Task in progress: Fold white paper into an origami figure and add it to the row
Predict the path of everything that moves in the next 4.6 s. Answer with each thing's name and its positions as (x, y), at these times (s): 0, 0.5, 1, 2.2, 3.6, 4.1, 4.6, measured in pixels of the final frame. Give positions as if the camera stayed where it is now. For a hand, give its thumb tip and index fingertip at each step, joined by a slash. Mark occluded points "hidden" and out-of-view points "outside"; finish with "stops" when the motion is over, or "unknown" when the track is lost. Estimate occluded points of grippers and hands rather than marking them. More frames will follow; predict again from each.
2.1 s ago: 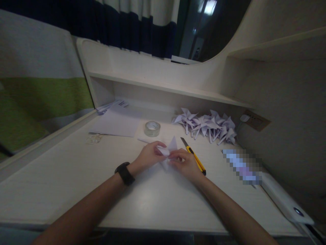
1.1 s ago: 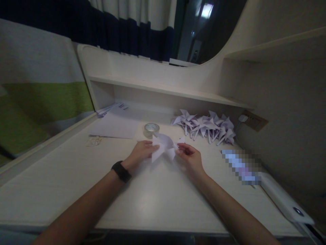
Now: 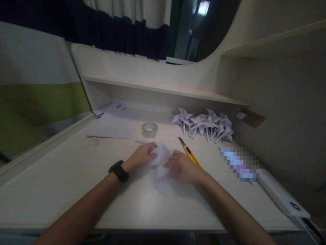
white paper pinwheel head: (162, 163) (161, 164) (163, 158) (165, 152) stops
left hand: (155, 155)/(158, 151) (156, 151)/(157, 150) (158, 150)/(160, 151) (161, 153)/(162, 144) (160, 153)/(162, 145) (162, 154)/(162, 147) (162, 154)/(163, 148)
right hand: (167, 177)/(164, 171) (166, 174)/(166, 170) (165, 169)/(166, 165) (166, 163)/(163, 160) stops

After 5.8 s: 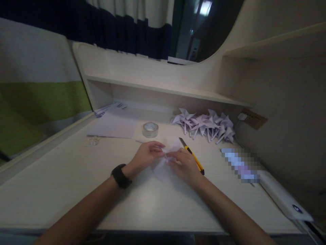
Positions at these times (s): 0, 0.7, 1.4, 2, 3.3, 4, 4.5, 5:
left hand: (165, 155)/(164, 149) (164, 154)/(164, 149) (162, 153)/(161, 148) (164, 155)/(161, 151) (168, 158)/(167, 150) (164, 148)/(163, 143) (169, 152)/(172, 153) (171, 158)/(174, 148)
right hand: (168, 162)/(167, 157) (166, 163)/(166, 156) (167, 162)/(167, 156) (169, 158)/(170, 154) (169, 159)/(169, 152) (174, 155)/(172, 156) (175, 156)/(172, 155) (176, 153)/(174, 153)

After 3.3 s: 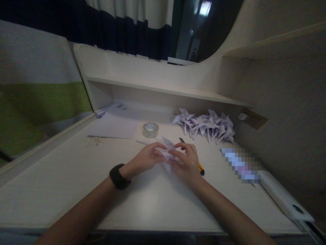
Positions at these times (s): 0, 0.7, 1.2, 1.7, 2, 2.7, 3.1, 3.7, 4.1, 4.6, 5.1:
left hand: (167, 159)/(167, 151) (163, 148)/(163, 143) (168, 152)/(172, 153) (170, 158)/(173, 149) (171, 157)/(174, 146) (168, 152)/(170, 149) (167, 151)/(169, 146) (167, 149)/(171, 148) (168, 153)/(170, 150) (169, 159)/(168, 158) (167, 159)/(166, 163)
right hand: (169, 159)/(169, 152) (174, 155)/(172, 156) (175, 156)/(172, 155) (176, 153)/(174, 153) (176, 152)/(175, 152) (177, 151)/(176, 153) (177, 151)/(176, 153) (178, 150)/(176, 152) (177, 152)/(176, 153) (176, 153)/(175, 154) (175, 156)/(173, 157)

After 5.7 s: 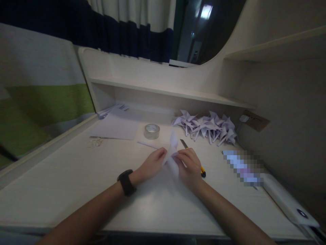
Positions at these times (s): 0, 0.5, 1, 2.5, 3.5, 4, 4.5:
white paper pinwheel head: (172, 154) (180, 153) hidden (181, 149) (180, 149) stops
rolled white paper stick: (147, 145) (147, 145) (149, 145) (162, 165) (161, 170) (164, 176) (159, 167)
left hand: (170, 154)/(167, 160) (168, 150)/(167, 157) (160, 149)/(162, 149) (173, 150)/(176, 148) (175, 152)/(177, 152) (173, 152)/(174, 152) (171, 150)/(174, 151)
right hand: (176, 158)/(173, 158) (180, 154)/(178, 152) unknown

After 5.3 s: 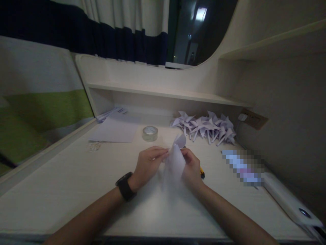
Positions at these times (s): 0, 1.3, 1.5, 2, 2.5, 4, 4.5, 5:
white paper pinwheel head: (175, 157) (181, 160) (183, 157) (175, 151) (175, 154) (175, 158) stops
left hand: (168, 154)/(171, 153) (167, 163)/(177, 160) (170, 159)/(176, 156) (173, 156)/(175, 157) (169, 154)/(171, 150) (168, 156)/(170, 155) (167, 158)/(170, 156) (168, 160)/(173, 156)

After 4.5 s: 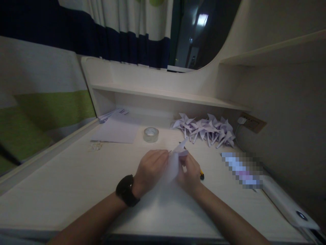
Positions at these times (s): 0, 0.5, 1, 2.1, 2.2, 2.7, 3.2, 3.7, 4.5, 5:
white paper pinwheel head: (174, 160) (176, 160) (177, 161) (182, 154) (183, 153) (182, 150) (174, 139) (171, 137) (173, 139) (169, 136)
left hand: (168, 159)/(171, 156) (169, 161)/(174, 157) (168, 167)/(178, 162) (170, 160)/(173, 153) (169, 160)/(173, 155) (170, 161)/(175, 156) (170, 156)/(172, 154) (167, 153)/(172, 152) (172, 162)/(170, 162) (169, 157)/(169, 157)
right hand: (179, 161)/(177, 163) (181, 162)/(178, 165) (176, 162)/(173, 163) (184, 153)/(183, 155) (186, 151)/(184, 152) (185, 149)/(184, 154) (184, 147)/(188, 137) (182, 149)/(182, 147) (169, 176)/(163, 169) unknown

